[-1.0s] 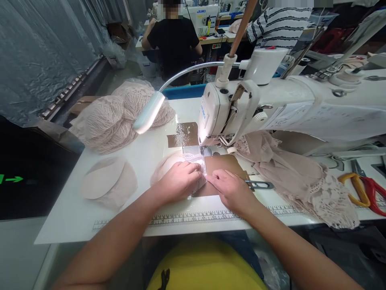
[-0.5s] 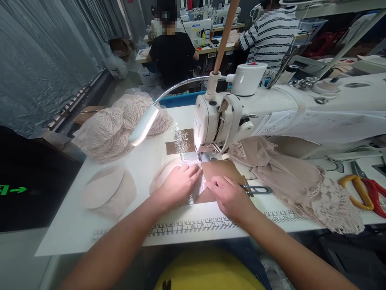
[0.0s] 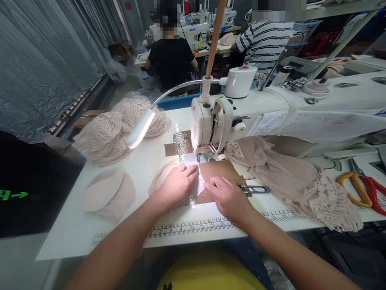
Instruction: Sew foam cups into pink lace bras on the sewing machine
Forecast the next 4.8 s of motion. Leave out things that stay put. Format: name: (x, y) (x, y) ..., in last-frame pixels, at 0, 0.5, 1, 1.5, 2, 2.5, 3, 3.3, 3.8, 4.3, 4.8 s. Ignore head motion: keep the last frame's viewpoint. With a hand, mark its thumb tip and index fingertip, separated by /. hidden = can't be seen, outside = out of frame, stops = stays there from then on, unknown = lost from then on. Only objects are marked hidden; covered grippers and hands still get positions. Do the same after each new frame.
foam cup with pink lace and mesh: (177, 180) (180, 179) (178, 173) (175, 163) (174, 162) (174, 159) (172, 159) (181, 173) (181, 180) stops
left hand: (193, 180)/(198, 174) (190, 180)/(200, 169) (187, 174)/(199, 162) (190, 167)/(197, 161) (193, 172)/(201, 167) (191, 167)/(199, 161) (189, 165)/(197, 158) (189, 168)/(186, 162) (195, 176)/(200, 169) (196, 175)/(199, 169) (194, 170)/(192, 174)
right hand: (217, 189)/(207, 189) (215, 186)/(207, 187) (215, 181)/(207, 182) (213, 172)/(201, 170) (210, 171)/(201, 170) (211, 169)/(200, 167) (211, 170)/(200, 168) (212, 168)/(203, 167) (211, 169)/(202, 166) (210, 170)/(200, 169) (208, 173)/(201, 177)

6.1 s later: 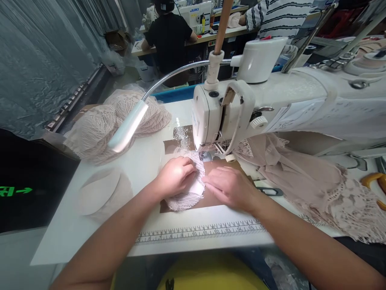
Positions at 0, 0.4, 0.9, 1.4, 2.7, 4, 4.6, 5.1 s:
foam cup with pink lace and mesh: (184, 180) (184, 181) (184, 177) (183, 171) (180, 162) (176, 159) (176, 161) (176, 163)
left hand: (195, 173)/(197, 173) (198, 176)/(201, 167) (198, 174)/(202, 164) (193, 172)/(201, 165) (194, 174)/(201, 169) (198, 175)/(199, 170) (201, 174)/(203, 165) (189, 182)/(198, 173)
right hand: (209, 182)/(205, 185) (208, 181)/(206, 184) (211, 172)/(205, 172) (211, 171)/(204, 170) (211, 171)/(202, 170) (211, 172)/(201, 169) (215, 174)/(203, 171) (213, 169)/(203, 163)

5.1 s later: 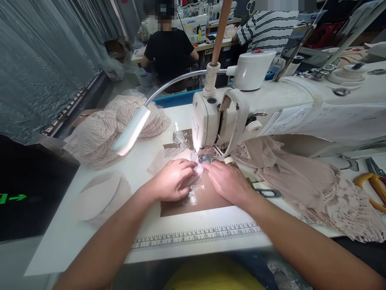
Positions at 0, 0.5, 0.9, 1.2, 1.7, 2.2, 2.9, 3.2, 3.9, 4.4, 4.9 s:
foam cup with pink lace and mesh: (176, 166) (176, 166) (177, 165) (176, 165) (176, 165) (176, 163) (174, 160) (175, 160) (170, 156) (159, 155) (159, 152)
foam cup with pink lace and mesh: (103, 199) (103, 199) (103, 199) (103, 199) (103, 199) (103, 199) (103, 199) (103, 199) (103, 199) (103, 199) (111, 212)
left hand: (190, 185)/(198, 176) (193, 188)/(195, 181) (196, 182)/(198, 179) (197, 179)/(190, 184) (199, 180)/(201, 179) (199, 180)/(201, 178) (198, 177)/(203, 168) (198, 176)/(202, 167) (188, 163)/(190, 153) (172, 158)/(166, 142) (102, 206)/(105, 205)
right hand: (213, 172)/(203, 166) (202, 173)/(203, 177) (205, 178)/(205, 181) (206, 184)/(202, 184) (207, 184)/(201, 184) (210, 176)/(205, 178) (211, 175)/(203, 175) (212, 175)/(204, 175) (212, 173)/(201, 169) stops

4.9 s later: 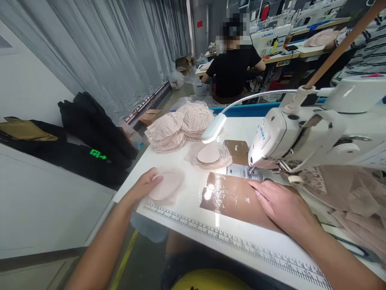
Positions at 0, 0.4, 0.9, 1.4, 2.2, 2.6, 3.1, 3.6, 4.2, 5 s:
foam cup with pink lace and mesh: (166, 184) (233, 212) (235, 206) (239, 211) (241, 209) (237, 204) (234, 198) (232, 195) (228, 192) (227, 189)
left hand: (164, 177)/(163, 178) (231, 199)/(242, 184) (239, 185)/(228, 179) (245, 183)/(234, 179) (248, 191)/(250, 187) (247, 192)/(251, 178) (241, 188)/(251, 175) (251, 198)/(249, 189) (245, 194)/(247, 186) (244, 191)/(257, 187)
right hand: (261, 190)/(249, 183) (257, 200)/(253, 204) (256, 199)/(255, 206) (258, 201)/(261, 215) (256, 192)/(252, 188) (256, 190)/(253, 188) (258, 189)/(252, 187) (270, 190)/(255, 186) (264, 192)/(254, 191) (265, 190)/(252, 186)

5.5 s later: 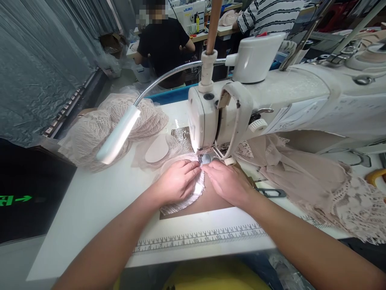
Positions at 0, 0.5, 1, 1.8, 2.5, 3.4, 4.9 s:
foam cup with pink lace and mesh: (183, 184) (182, 180) (181, 174) (179, 169) stops
left hand: (196, 181)/(205, 169) (196, 176)/(204, 168) (197, 174)/(202, 164) (190, 177)/(186, 179) (193, 177)/(198, 173) (193, 186)/(200, 179) (194, 195)/(200, 187)
right hand: (212, 172)/(204, 172) (211, 172)/(206, 174) (211, 172)/(202, 170) (211, 175)/(202, 177) (213, 178)/(201, 175) (210, 186)/(200, 184) (209, 191)/(207, 194)

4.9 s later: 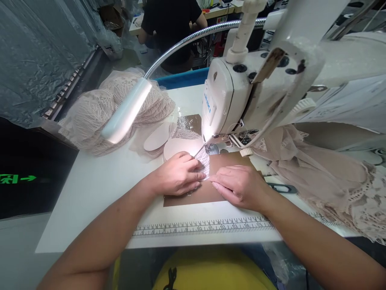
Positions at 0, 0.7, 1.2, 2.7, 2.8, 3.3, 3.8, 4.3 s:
foam cup with pink lace and mesh: (157, 138) (157, 138) (157, 138) (157, 138) (157, 138) (134, 169) (134, 166) (134, 166)
foam cup with pink lace and mesh: (185, 160) (187, 158) (187, 157) (181, 147) (179, 146) (194, 168) (194, 167) (193, 164)
left hand: (200, 185)/(207, 177) (201, 169)/(209, 161) (199, 168)/(208, 156) (197, 160)/(203, 148) (198, 162)/(198, 150) (210, 177)/(210, 169) (205, 174)/(211, 162) (206, 174)/(211, 163)
right hand: (216, 182)/(214, 185) (218, 182)/(211, 182) (218, 179)/(211, 179) (222, 164)/(209, 159) (221, 163)/(210, 159) (224, 163)/(213, 160) (221, 168)/(214, 170) (224, 178)/(221, 182)

